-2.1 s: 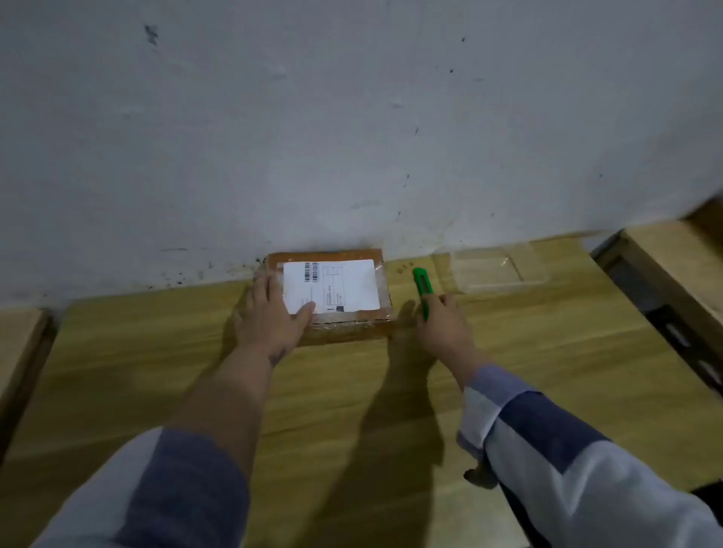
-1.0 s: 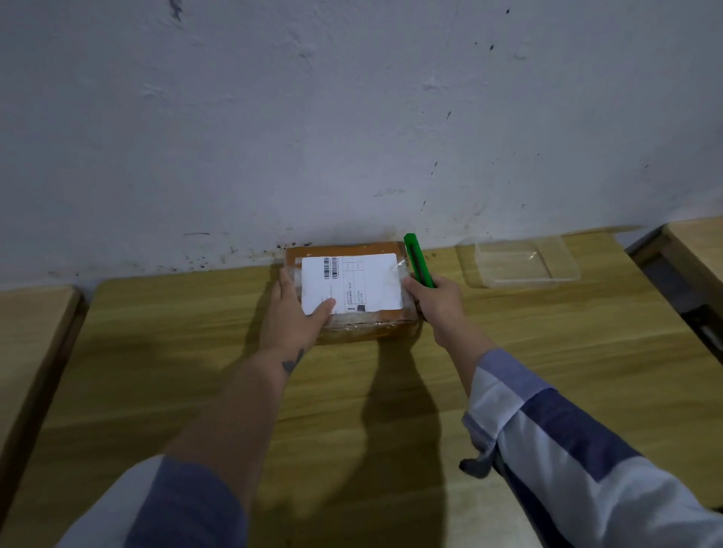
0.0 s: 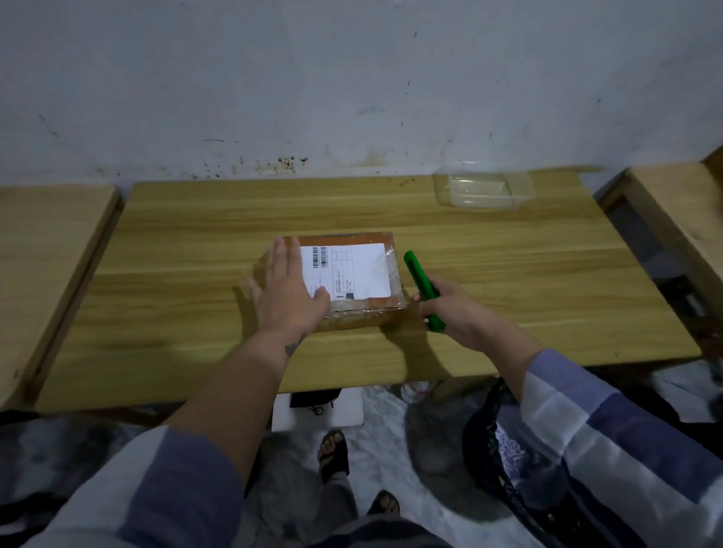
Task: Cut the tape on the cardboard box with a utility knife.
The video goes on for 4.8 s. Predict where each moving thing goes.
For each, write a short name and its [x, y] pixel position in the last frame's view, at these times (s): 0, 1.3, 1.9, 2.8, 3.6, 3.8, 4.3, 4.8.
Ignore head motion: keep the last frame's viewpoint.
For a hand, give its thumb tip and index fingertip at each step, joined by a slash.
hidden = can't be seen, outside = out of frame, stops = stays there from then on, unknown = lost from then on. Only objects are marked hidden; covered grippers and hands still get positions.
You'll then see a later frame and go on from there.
cardboard box with white label: [339, 278] [339, 278] [339, 278] [339, 278] [333, 254] [325, 240] [320, 238] [320, 238]
green utility knife: [424, 290] [409, 263] [408, 279] [431, 308] [398, 240] [381, 213] [369, 239] [358, 247]
left hand: [324, 282]/[290, 235] [356, 286]/[331, 244] [358, 287]/[333, 245] [358, 284]/[328, 243] [329, 248]/[326, 205] [319, 237]/[309, 200] stops
right hand: [419, 313]/[410, 287] [420, 275]/[415, 246] [418, 287]/[408, 273] [421, 314]/[424, 317] [374, 247]/[402, 232] [365, 222]/[384, 208] [362, 249]/[376, 221] [350, 256]/[370, 229]

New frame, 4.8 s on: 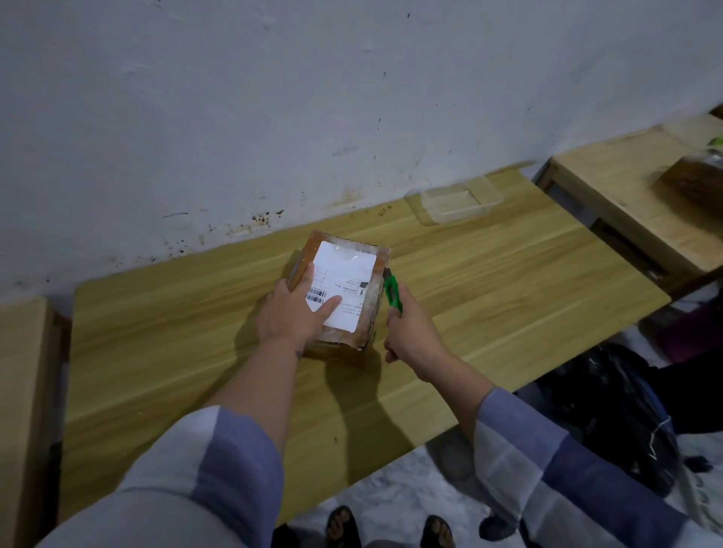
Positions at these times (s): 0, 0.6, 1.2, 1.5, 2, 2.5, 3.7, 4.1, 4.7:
cardboard box with white label: [340, 294] [340, 294] [340, 294] [338, 296] [346, 296] [347, 299] [356, 275] stops
green utility knife: [393, 296] [381, 318] [386, 343] [383, 368] [407, 329] [400, 334] [431, 283] [433, 339] [426, 334]
left hand: [337, 291]/[308, 258] [338, 293]/[307, 260] [339, 291]/[305, 260] [339, 291]/[304, 262] [348, 294]/[308, 269] [361, 304]/[308, 275] [362, 326]/[337, 273] [367, 322]/[341, 270] [357, 334]/[348, 272]
right hand: [391, 308]/[397, 273] [377, 337]/[377, 301] [380, 372]/[389, 318] [384, 389]/[387, 335] [410, 351]/[411, 302] [404, 368]/[402, 314] [410, 289]/[431, 256] [433, 333]/[440, 310] [426, 328]/[432, 304]

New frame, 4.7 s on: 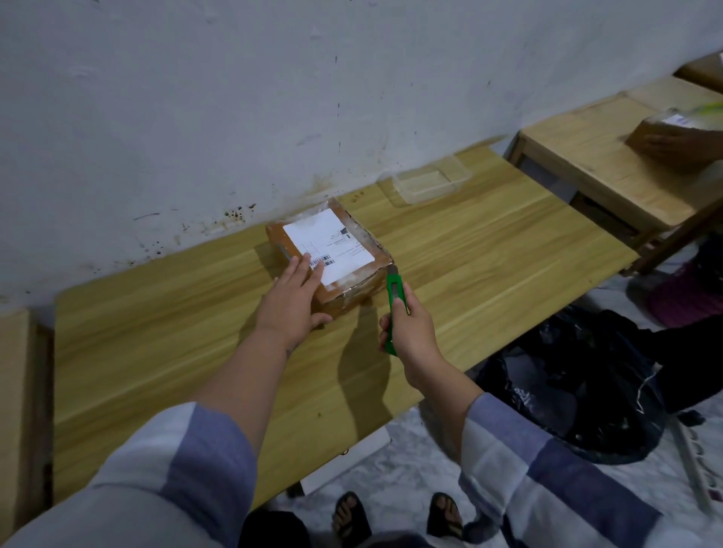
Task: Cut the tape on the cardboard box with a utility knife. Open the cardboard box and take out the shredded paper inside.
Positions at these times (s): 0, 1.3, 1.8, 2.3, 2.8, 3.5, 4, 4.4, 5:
cardboard box with white label: [329, 253] [329, 253] [329, 253] [334, 256] [333, 251] [334, 249] [332, 259] [347, 309] [345, 334]
green utility knife: [395, 305] [370, 340] [419, 316] [416, 243] [376, 206] [373, 212] stops
left hand: [333, 314]/[320, 256] [328, 311]/[319, 256] [347, 312]/[321, 259] [345, 248]/[320, 232] [343, 247]/[312, 232] [342, 248]/[311, 230] [321, 265]/[298, 249] [353, 340]/[275, 308] [341, 378]/[265, 347]
right hand: [396, 300]/[402, 277] [367, 327]/[363, 312] [424, 315]/[406, 286] [411, 250]/[424, 244] [373, 208]/[385, 209] [326, 207]/[315, 204] [363, 226]/[358, 219] [392, 283]/[392, 274] [388, 344]/[394, 299]

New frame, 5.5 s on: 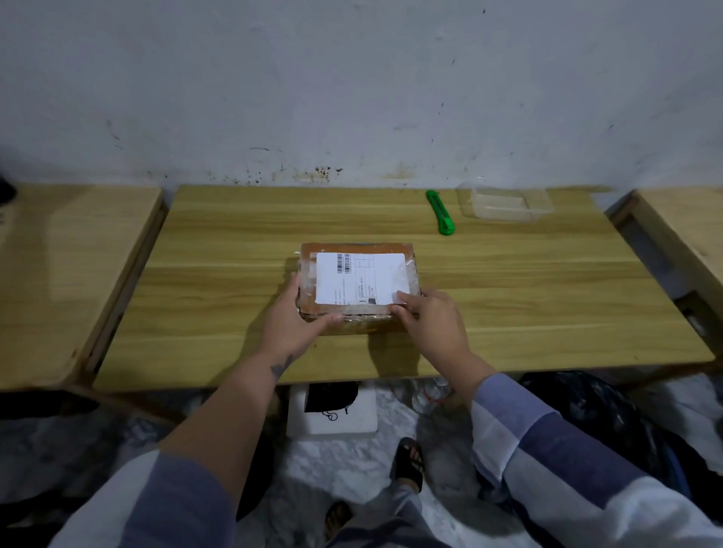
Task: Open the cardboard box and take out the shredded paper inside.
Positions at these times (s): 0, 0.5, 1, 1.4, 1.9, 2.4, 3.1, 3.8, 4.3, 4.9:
left hand: [342, 316]/[297, 269] [343, 314]/[298, 270] [342, 313]/[297, 269] [340, 310]/[310, 269] [339, 308]/[305, 271] [339, 312]/[311, 270] [340, 323]/[304, 275] [335, 315]/[307, 273] [332, 325]/[310, 274] [321, 323]/[307, 275]
right hand: [394, 306]/[399, 294] [389, 307]/[390, 298] [396, 292]/[400, 301] [404, 287]/[405, 293] [395, 309]/[395, 295] [373, 294]/[368, 295] [345, 313]/[341, 303] [347, 299]/[352, 302] [332, 317]/[332, 314] [338, 297]/[337, 302]

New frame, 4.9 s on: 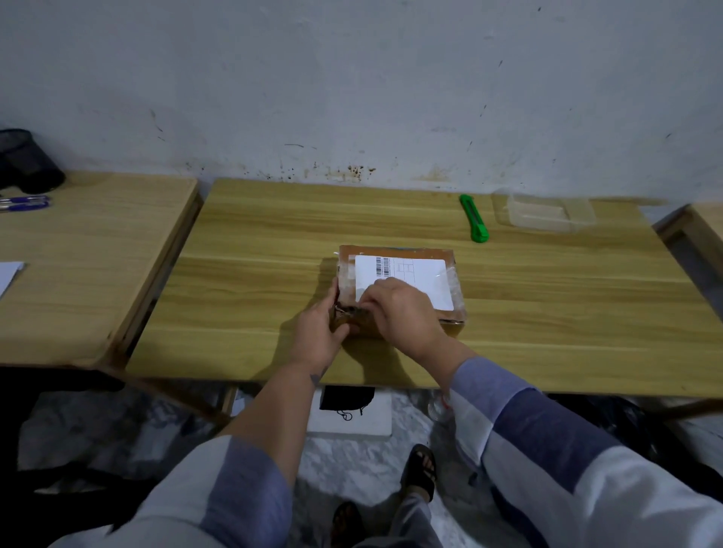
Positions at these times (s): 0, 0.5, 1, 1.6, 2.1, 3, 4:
cardboard box with white label: [400, 289] [399, 290] [398, 293] [401, 274] [397, 276] [400, 269] [400, 269]
bunch of white shredded paper: hidden hidden hidden [391, 295] [391, 295] [392, 289] [400, 277]
left hand: [347, 325]/[336, 275] [363, 301]/[340, 264] [372, 312]/[346, 263] [363, 219]/[337, 159] [356, 210]/[352, 188] [379, 308]/[394, 244] [384, 295]/[397, 236]
right hand: [367, 301]/[365, 306] [383, 299]/[384, 280] [434, 315]/[447, 295] [457, 227]/[487, 171] [433, 210]/[431, 198] [408, 306]/[397, 249] [424, 255]/[405, 243]

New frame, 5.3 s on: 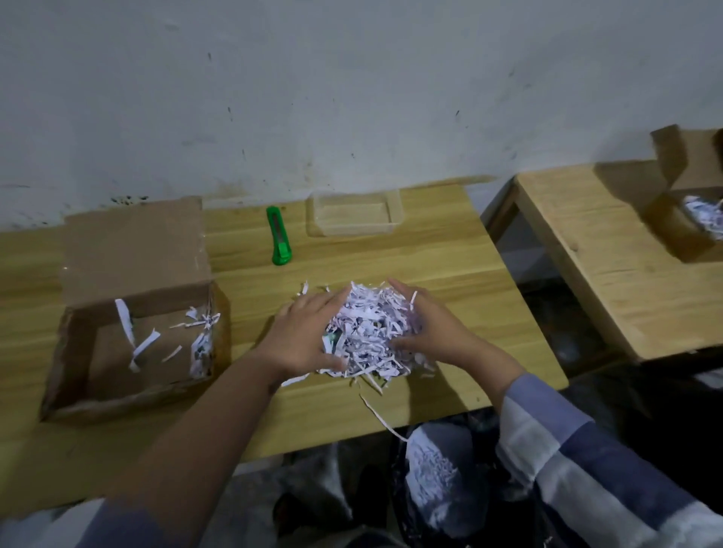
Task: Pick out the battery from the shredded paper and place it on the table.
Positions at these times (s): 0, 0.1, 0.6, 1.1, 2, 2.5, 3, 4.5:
pack of mint-green batteries: hidden hidden [373, 322] [369, 312] [412, 256] [417, 247] [423, 253] [423, 253]
small mint-green pack: [330, 341] [337, 338] [337, 338] [337, 338] [337, 338] [337, 338] [337, 338] [351, 293]
left hand: [350, 363]/[349, 284] [361, 341]/[354, 287] [341, 339]/[332, 311] [357, 348]/[338, 299] [355, 352]/[337, 304] [355, 351]/[337, 303] [356, 349]/[337, 302] [333, 359]/[323, 305]
right hand: [389, 344]/[387, 277] [398, 331]/[391, 282] [409, 338]/[408, 324] [372, 322]/[368, 298] [422, 251]/[420, 250] [426, 250]/[432, 249] [417, 285]/[413, 273] [347, 309]/[349, 281]

